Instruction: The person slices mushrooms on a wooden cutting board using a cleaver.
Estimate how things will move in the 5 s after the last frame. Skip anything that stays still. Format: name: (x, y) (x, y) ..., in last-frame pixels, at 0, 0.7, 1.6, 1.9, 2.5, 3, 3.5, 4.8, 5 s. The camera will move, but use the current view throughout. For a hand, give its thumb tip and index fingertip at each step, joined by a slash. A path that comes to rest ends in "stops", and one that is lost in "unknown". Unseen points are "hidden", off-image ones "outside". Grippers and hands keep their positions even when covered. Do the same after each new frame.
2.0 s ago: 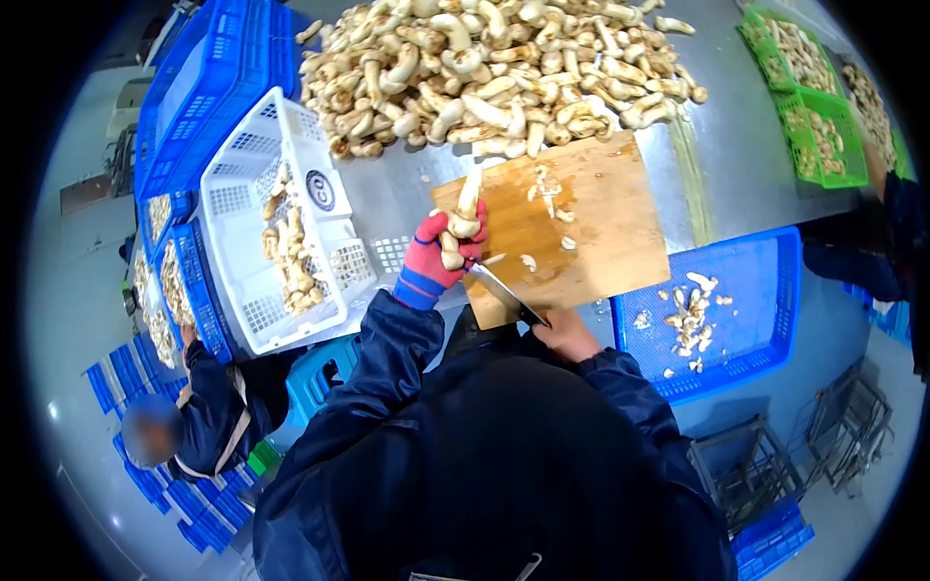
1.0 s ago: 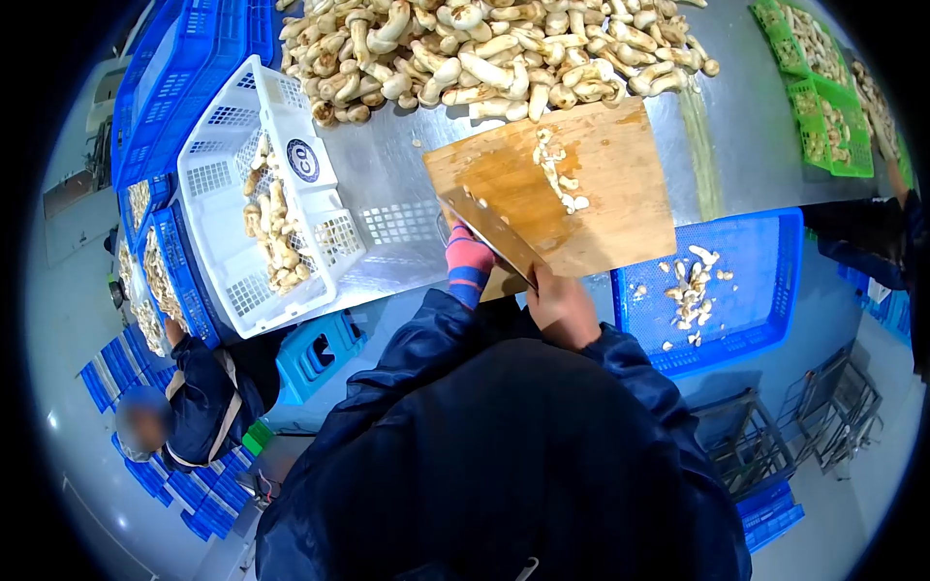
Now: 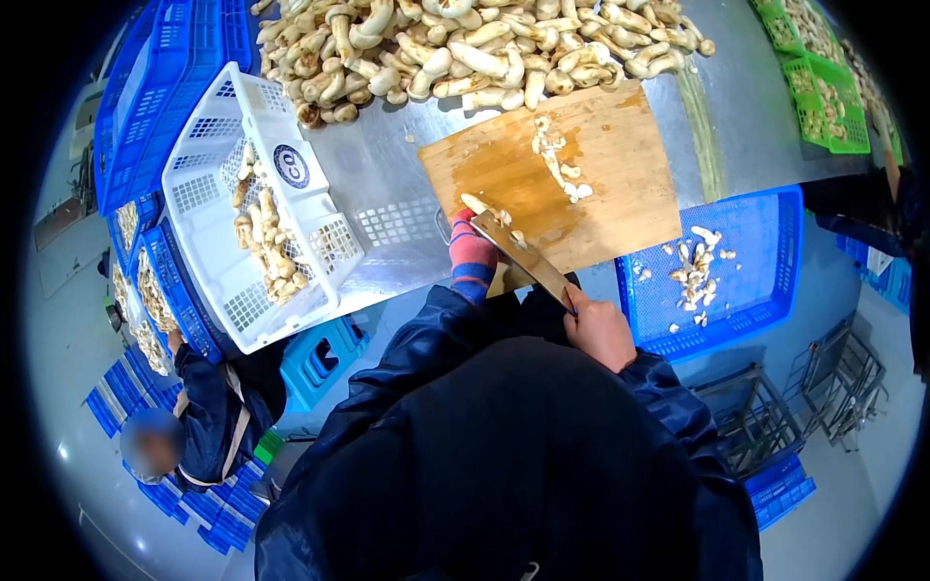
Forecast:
steel cleaver: (520, 256) (548, 169) (552, 170) (556, 172) (515, 209) (507, 208) (500, 231) (522, 215) (521, 208)
handful of pale mushrooms: (484, 215) (449, 227) hidden hidden hidden hidden hidden hidden hidden
left hand: (498, 227)/(477, 213) (425, 224)/(448, 200) (478, 90)/(485, 62) (487, 200)/(497, 178) (494, 227)/(461, 204) (497, 225)/(467, 207) (494, 226)/(481, 209) (486, 234)/(458, 207) (505, 225)/(477, 207)
right hand: (570, 311)/(572, 298) (580, 228)/(580, 219) (575, 232)/(575, 219) (579, 235)/(578, 225) (552, 266)/(550, 257) (546, 264)/(546, 252) (554, 299)/(556, 270) (560, 271)/(556, 258) (558, 265)/(554, 252)

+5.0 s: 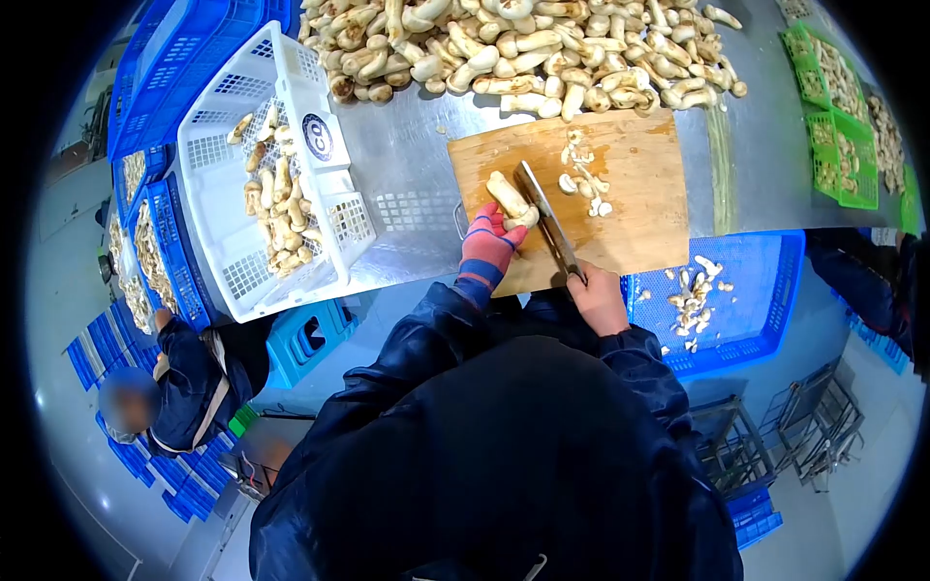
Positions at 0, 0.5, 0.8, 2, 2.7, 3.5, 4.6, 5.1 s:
steel cleaver: (545, 215) (540, 225) (536, 244) (538, 252) (558, 172) (524, 184) (588, 187) (575, 195)
left hand: (524, 229)/(498, 207) (516, 231)/(501, 223) (508, 232)/(495, 222) (504, 230)/(494, 220) (491, 231)/(483, 211) (494, 219)/(494, 195) (504, 104)/(506, 84) (515, 199)/(507, 181)
right hand: (573, 276)/(570, 263) (569, 289)/(573, 277) (576, 316)/(582, 302) (580, 323)/(585, 308) (577, 239)/(575, 243) (560, 241)/(561, 246) (605, 249)/(604, 235) (600, 260)/(598, 246)

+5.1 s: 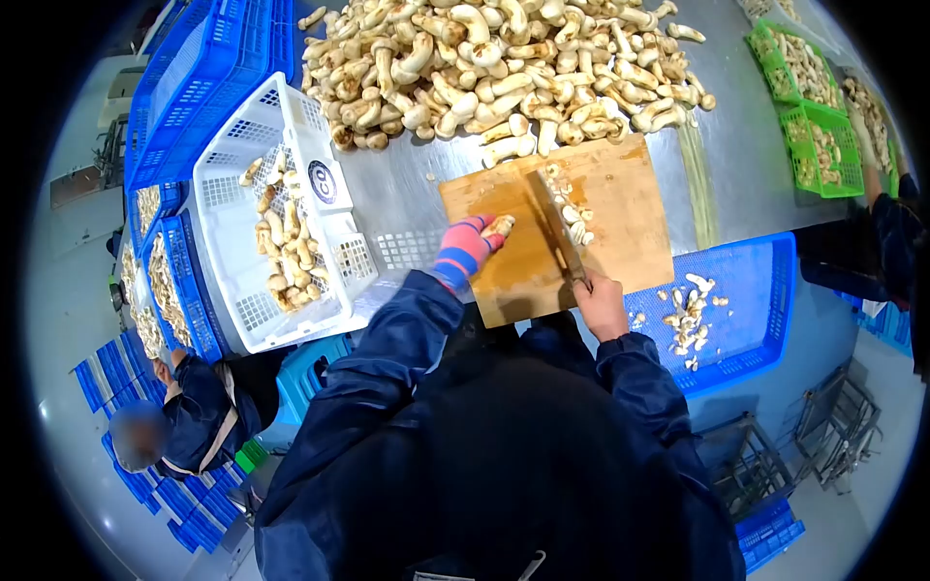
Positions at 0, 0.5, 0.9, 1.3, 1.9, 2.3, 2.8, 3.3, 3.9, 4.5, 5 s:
steel cleaver: (554, 224) (522, 232) (518, 232) (505, 240) (509, 272) (509, 273) (569, 216) (571, 217) (542, 235) (535, 239) (547, 242)
brownish mushroom: (497, 228) (499, 233) (510, 247) (503, 249) (502, 253) (502, 253) (499, 252) hidden hidden hidden hidden
pair of pale mushrooms: (509, 148) (509, 148) (509, 148) (509, 148) (509, 148) (509, 148) (509, 148) (503, 148) (480, 253) (502, 244) (475, 238)
left hand: (500, 233)/(493, 216) (503, 241)/(495, 223) (492, 242)/(492, 225) (498, 249)/(490, 242) (488, 249)/(486, 240) (491, 248)/(488, 238) (495, 246)/(483, 241) (496, 168)/(475, 148) (480, 247)/(476, 247) (503, 240)/(499, 235) (476, 236)/(467, 224)
right hand: (581, 282)/(579, 270) (552, 285)/(554, 282) (543, 287)/(544, 284) (537, 291)/(540, 286) (543, 337)/(550, 328) (543, 335)/(550, 328) (577, 272)/(576, 267) (582, 277)/(584, 263) (567, 294)/(564, 298) (558, 298)/(556, 293) (571, 304)/(567, 299)

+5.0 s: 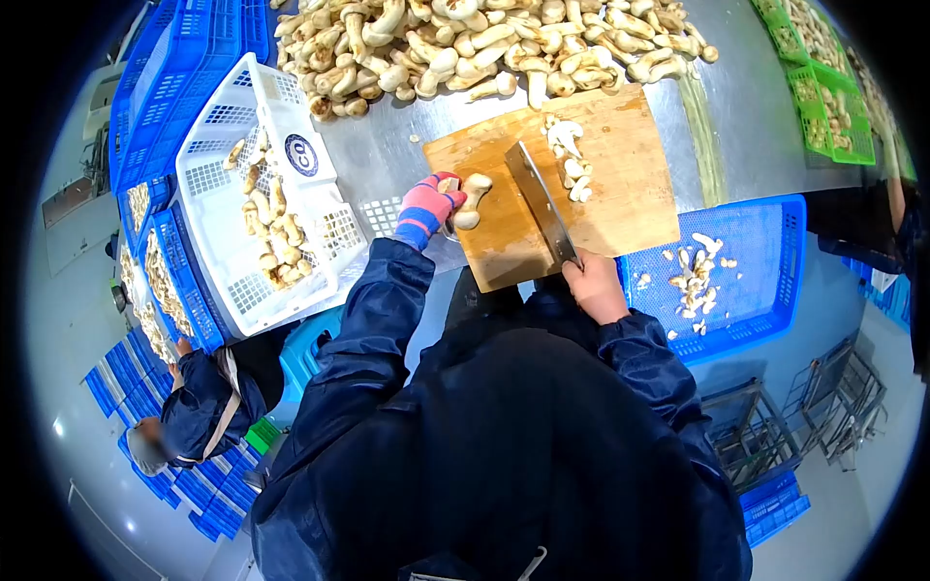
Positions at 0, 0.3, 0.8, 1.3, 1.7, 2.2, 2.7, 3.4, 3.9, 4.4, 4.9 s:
steel cleaver: (539, 199) (523, 207) (516, 161) (528, 192) (513, 201) (502, 239) (488, 208) (505, 243) (565, 164) (556, 171) (554, 170)
pair of pale mushrooms: (465, 199) (476, 203) (469, 206) (478, 222) (488, 222) (496, 221) (491, 205) (495, 217) (496, 211) (323, 232) hidden
left hand: (464, 197)/(455, 184) (477, 200)/(467, 190) (464, 197)/(470, 192) (475, 216)/(473, 209) (482, 221)/(479, 212) (488, 218)/(489, 208) (494, 221)/(487, 209) (489, 222)/(487, 208) (506, 207)/(474, 194) (321, 223)/(306, 198) (404, 74)/(382, 82)
right hand: (568, 265)/(564, 259) (554, 268)/(551, 261) (538, 219)/(538, 232) (551, 254)/(554, 252) (545, 257)/(545, 254) (539, 307)/(552, 284) (531, 274)/(539, 255) (544, 304)/(554, 287) (579, 233)/(577, 219) stops

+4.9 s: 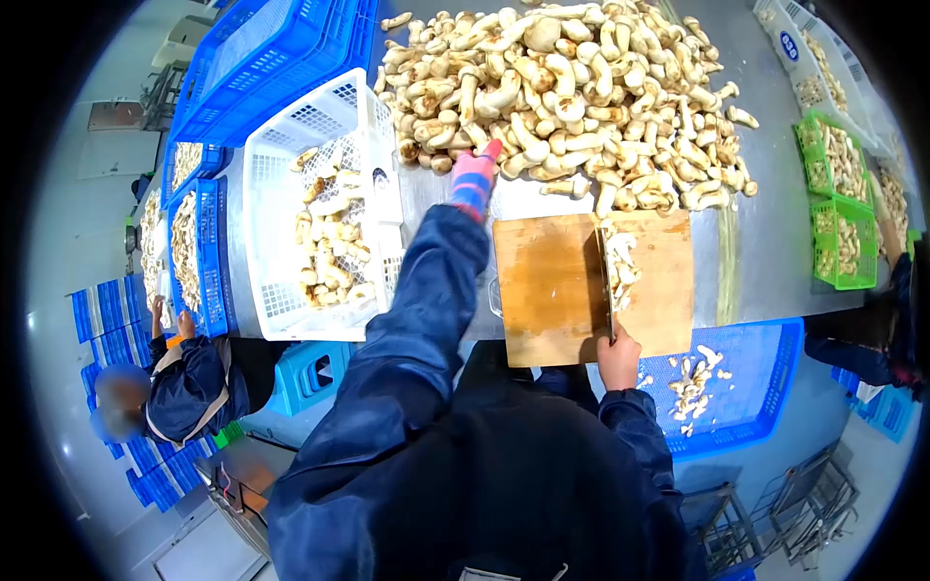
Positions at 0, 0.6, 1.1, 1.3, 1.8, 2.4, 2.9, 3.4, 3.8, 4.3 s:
steel cleaver: (604, 276) (587, 302) (571, 289) (581, 275) (554, 293) (559, 297) (558, 338) (533, 295) (553, 333) (579, 267)
curved cream mushroom: hidden (549, 294) (547, 292) (537, 278) (534, 292) (531, 290) (527, 289) (524, 285) (527, 290) (529, 299)
left hand: (497, 149)/(473, 148) (531, 314)/(538, 290) (529, 309)/(535, 282) (533, 298)/(536, 288) (535, 316)/(523, 295) (542, 311)/(524, 295) (530, 303)/(522, 293) (541, 308)/(530, 289) (531, 309)/(525, 297) (524, 323)/(528, 292)
right hand: (607, 336)/(611, 321) (605, 361)/(605, 343) (591, 347)/(592, 337) (587, 336)/(586, 337) (570, 354)/(569, 343) (577, 353)/(581, 343) (589, 400)/(597, 389) (564, 352)/(569, 337) (581, 393)/(587, 381) (595, 323)/(596, 314)

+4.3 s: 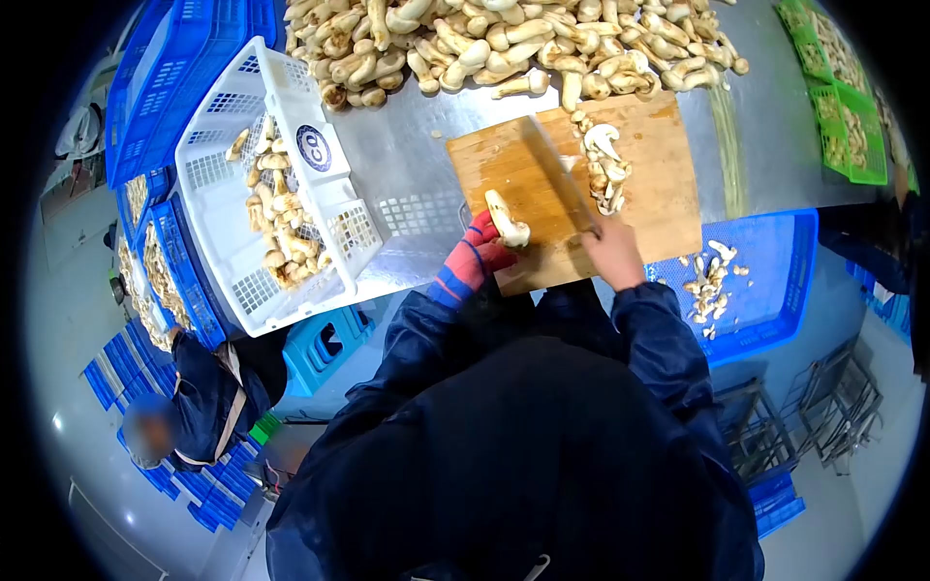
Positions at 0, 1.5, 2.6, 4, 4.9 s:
steel cleaver: (555, 171) (552, 211) (551, 183) (538, 215) (543, 200)
pair of small mushrooms: (522, 84) (504, 201) (511, 204) (522, 217) (527, 220)
left hand: (503, 248)/(503, 212) (519, 213)/(505, 204) (519, 228)/(512, 194) (539, 233)/(526, 220) (542, 234)/(531, 224)
right hand: (587, 234)/(586, 223) (580, 276)/(578, 263) (588, 249)/(589, 243) (574, 284)/(579, 278) (572, 262)/(573, 256)

